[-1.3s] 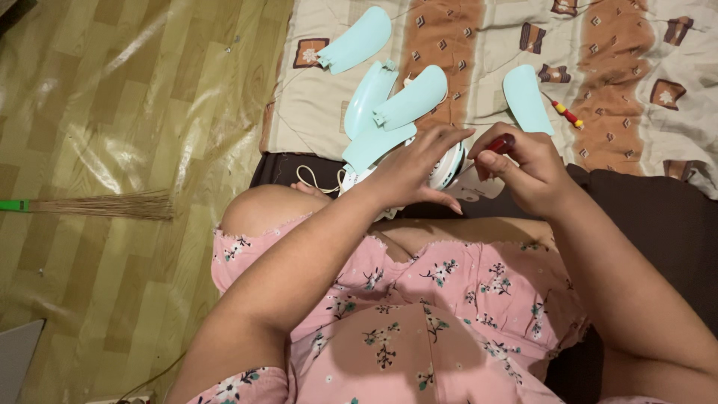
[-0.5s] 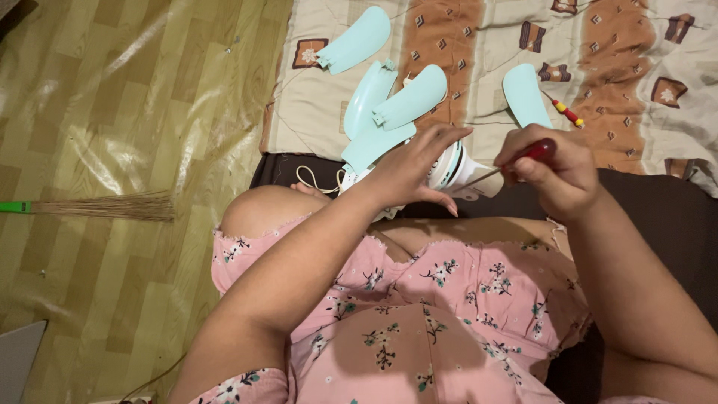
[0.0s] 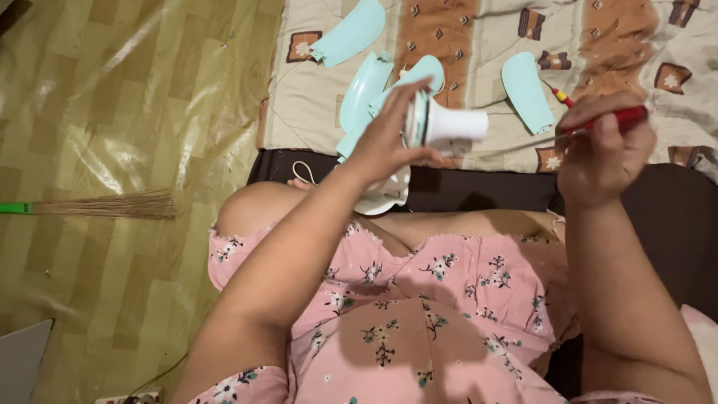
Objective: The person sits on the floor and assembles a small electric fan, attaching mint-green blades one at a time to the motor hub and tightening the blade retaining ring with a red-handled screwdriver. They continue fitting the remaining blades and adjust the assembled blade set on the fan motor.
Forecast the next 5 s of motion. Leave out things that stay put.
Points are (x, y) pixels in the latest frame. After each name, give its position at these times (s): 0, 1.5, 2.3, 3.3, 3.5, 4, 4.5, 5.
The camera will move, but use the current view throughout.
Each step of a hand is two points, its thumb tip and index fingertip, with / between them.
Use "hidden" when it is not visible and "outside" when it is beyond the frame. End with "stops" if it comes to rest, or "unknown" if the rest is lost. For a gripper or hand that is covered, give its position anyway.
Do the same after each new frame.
white fan motor with hub: (438, 123) (440, 151) (453, 172) (442, 172) (440, 174) (442, 173) (442, 174) (435, 177)
red-handled screwdriver: (572, 131) (524, 124) (522, 153) (499, 144) (484, 140) (480, 130) (479, 128) (466, 124)
left hand: (442, 163)/(427, 78) (431, 144)/(438, 95) (439, 153)/(457, 117) (402, 114)/(447, 136) (403, 116)/(447, 136) (411, 118)/(449, 136) (415, 122)/(451, 142) (408, 125)/(448, 143)
right hand: (600, 122)/(577, 127) (499, 123)/(497, 116) (495, 156)/(498, 142) (460, 150)/(461, 141) (453, 151)/(451, 139) (448, 146)/(449, 139) (446, 149)/(449, 141) (437, 149)/(443, 133)

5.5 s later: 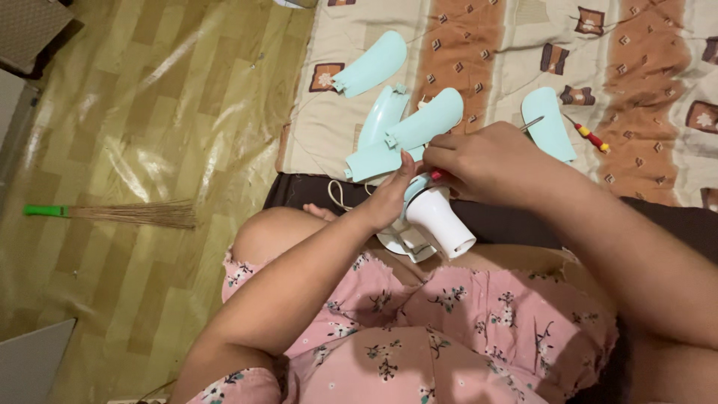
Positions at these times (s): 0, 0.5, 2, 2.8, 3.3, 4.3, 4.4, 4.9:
white fan motor with hub: (433, 215) (433, 212) (438, 198) (439, 200) (439, 200) (453, 197) stops
red-handled screwdriver: (477, 153) (469, 148) (510, 194) (495, 197) (496, 198) (505, 206) (507, 208) (511, 213)
left hand: (403, 152)/(444, 166) (407, 153)/(435, 153) (396, 158)/(441, 158) (397, 158)/(444, 158) (399, 158)/(445, 158) (462, 211)/(451, 162) stops
right hand: (441, 183)/(436, 165) (440, 184)/(434, 164) (521, 215)/(532, 199) (500, 211)/(517, 197) (499, 212)/(516, 198) (517, 223)/(540, 214) (514, 227)/(540, 214) (518, 232)/(538, 216)

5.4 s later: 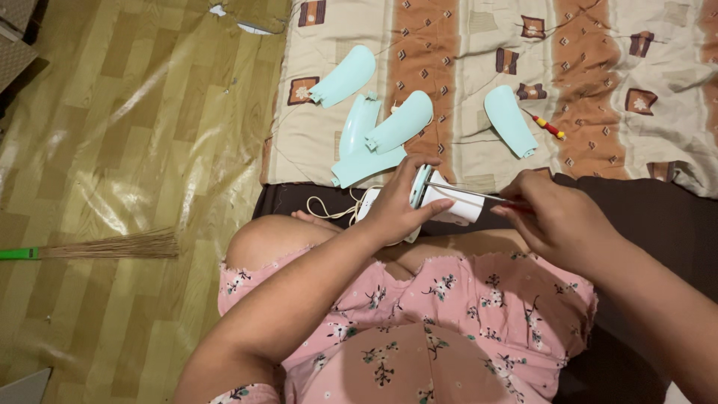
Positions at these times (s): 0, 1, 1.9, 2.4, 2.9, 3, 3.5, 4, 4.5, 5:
white fan motor with hub: (440, 193) (440, 191) (440, 189) (437, 190) (441, 197) (442, 192) (447, 207) (452, 207) (457, 205) (460, 207)
red-handled screwdriver: (491, 198) (501, 201) (491, 210) (495, 194) (496, 217) (507, 211) (493, 149) (461, 144) stops
mint-green fan blade: (509, 120) (509, 120) (509, 120) (509, 120) (509, 120) (509, 120) (509, 120) (510, 115) (525, 105) (615, 95)
left hand: (449, 204)/(435, 161) (448, 200)/(433, 156) (449, 202)/(435, 158) (448, 201)/(432, 158) (451, 214)/(443, 164) (452, 208)/(439, 161) (436, 210)/(440, 167) (433, 231)/(449, 184) (435, 231)/(446, 170) (441, 235)/(452, 176)
right hand: (497, 212)/(511, 198) (498, 205)/(501, 192) (477, 211)/(474, 210) (491, 193)/(479, 180) (471, 218)/(478, 224) (481, 214)/(488, 213) (477, 165)/(479, 152) (508, 144)/(535, 120) (504, 138)/(536, 116) (582, 144)/(562, 139)

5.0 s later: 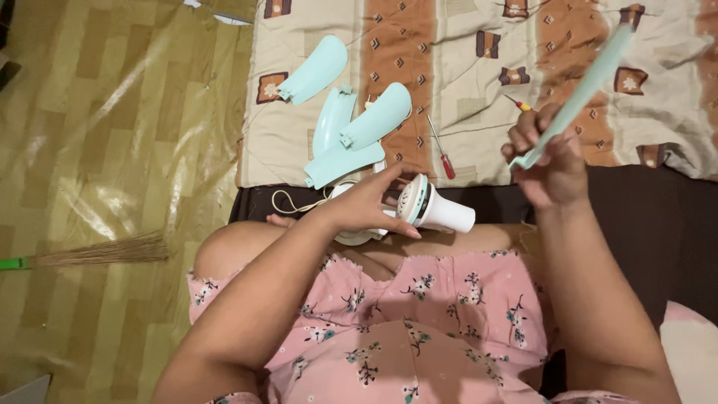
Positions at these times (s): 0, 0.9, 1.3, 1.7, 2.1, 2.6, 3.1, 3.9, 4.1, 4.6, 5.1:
mint-green fan blade: (576, 98) (362, 147) (340, 141) (386, 157) (390, 156) (332, 157) (313, 160) (311, 151) (293, 175) (400, 163) (445, 173)
left hand: (413, 238)/(426, 174) (427, 237)/(433, 172) (430, 240)/(433, 174) (433, 239)/(434, 168) (432, 235)/(432, 169) (435, 235)/(430, 167) (434, 234)/(426, 167) (432, 231)/(422, 172) (432, 227)/(423, 168) (440, 228)/(427, 164) (439, 230)/(428, 166)
right hand: (558, 139)/(539, 132) (477, 154)/(465, 119) (464, 152)/(456, 122) (474, 169)/(475, 130) (477, 166)/(477, 127) (460, 167)/(455, 125) (454, 169)/(444, 130) (449, 163)/(431, 127) (438, 176)/(428, 136) (466, 169)/(460, 153) (471, 182)/(458, 170)

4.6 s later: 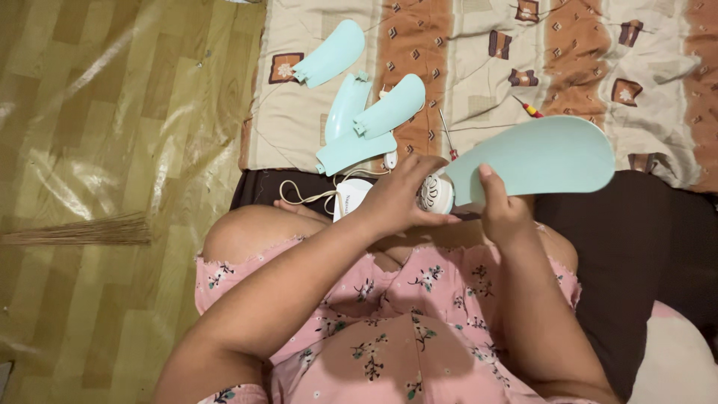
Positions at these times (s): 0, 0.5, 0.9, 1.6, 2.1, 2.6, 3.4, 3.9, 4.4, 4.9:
white fan motor with hub: (438, 195) (438, 195) (438, 194) (432, 192) (433, 164) (433, 181) (438, 188) (449, 206) (439, 194) (435, 186)
mint-green fan blade: (530, 158) (537, 171) (538, 174) (505, 181) (429, 212) (432, 253) (423, 264) (426, 293) (410, 276) (406, 269)
mint-green fan blade: (392, 108) (392, 108) (392, 108) (392, 108) (392, 108) (392, 108) (392, 108) (392, 108) (395, 109) (463, 63)
left hand: (454, 226)/(444, 161) (453, 227)/(445, 164) (453, 228)/(445, 166) (439, 218)/(445, 158) (419, 197)/(426, 125) (423, 215)/(439, 155) (414, 222)/(432, 144) (415, 232)/(448, 171) (411, 173)/(424, 171) (409, 156)/(423, 175)
right hand: (487, 169)/(480, 152) (486, 182)/(472, 169) (487, 183)/(473, 165) (462, 193)/(458, 176) (459, 193)/(471, 156) (437, 210)/(432, 188) (441, 206)/(453, 179) (457, 149)/(450, 152) (408, 115)/(405, 125) (473, 71)/(477, 52)

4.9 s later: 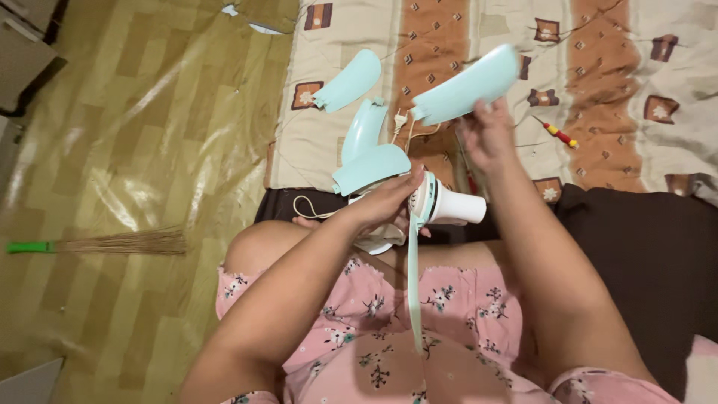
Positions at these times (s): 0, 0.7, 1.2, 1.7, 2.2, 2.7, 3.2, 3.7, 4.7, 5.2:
white fan motor with hub: (442, 202) (447, 191) (437, 200) (441, 200) (439, 199) (440, 198) (433, 187) (407, 147) (396, 141) (396, 141)
mint-green fan blade: (414, 283) (447, 280) (448, 284) (453, 286) (462, 282) (460, 283) (450, 274) (487, 191) (483, 139) (482, 140)
mint-green fan blade: (467, 88) (564, 158) (514, 149) (495, 140) (487, 161) (492, 172) (457, 136) (417, 67) (397, 68) (396, 67)
left hand: (415, 174)/(431, 192) (431, 168)/(437, 180) (434, 171)/(436, 180) (438, 177)/(440, 176) (434, 169)/(441, 175) (439, 174)/(438, 176) (419, 162)/(430, 167) (384, 133)/(391, 140) (373, 125)/(389, 130) (371, 124)/(387, 133)
right hand: (478, 95)/(482, 78) (592, 166)/(538, 113) (508, 153)/(487, 111) (478, 156)/(456, 110) (466, 171)/(447, 124) (476, 177)/(468, 124) (465, 193)/(471, 132) (579, 213)/(489, 165) (500, 145)/(492, 145) (499, 145)/(490, 146)

